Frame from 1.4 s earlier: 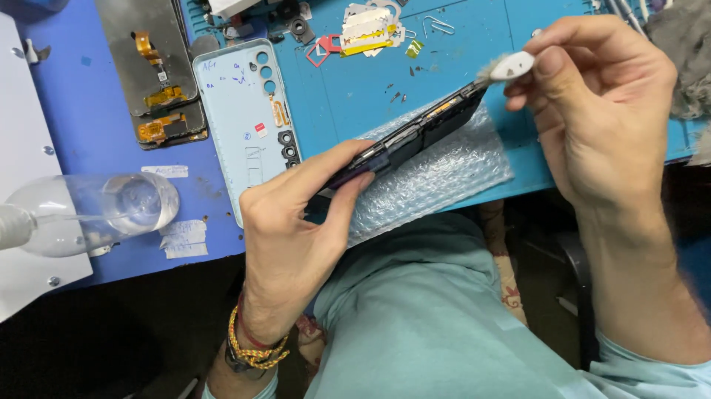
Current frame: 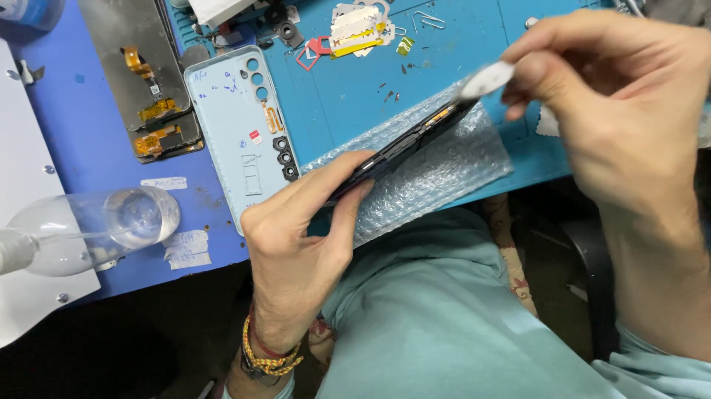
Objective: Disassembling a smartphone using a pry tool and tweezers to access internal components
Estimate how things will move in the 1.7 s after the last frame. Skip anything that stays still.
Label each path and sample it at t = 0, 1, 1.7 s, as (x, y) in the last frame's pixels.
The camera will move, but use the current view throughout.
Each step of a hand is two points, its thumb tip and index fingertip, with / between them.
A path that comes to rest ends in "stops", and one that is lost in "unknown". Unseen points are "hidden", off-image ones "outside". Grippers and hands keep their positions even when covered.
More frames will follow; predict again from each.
black opened smartphone: (400, 149) (403, 151) (360, 180)
small white cleaning brush: (490, 79) (501, 72) (403, 141)
left hand: (361, 178)/(366, 159) (361, 181)/(366, 161) (368, 184)/(308, 125)
right hand: (507, 50)/(510, 52) (530, 47)/(527, 47) (430, 120)/(423, 119)

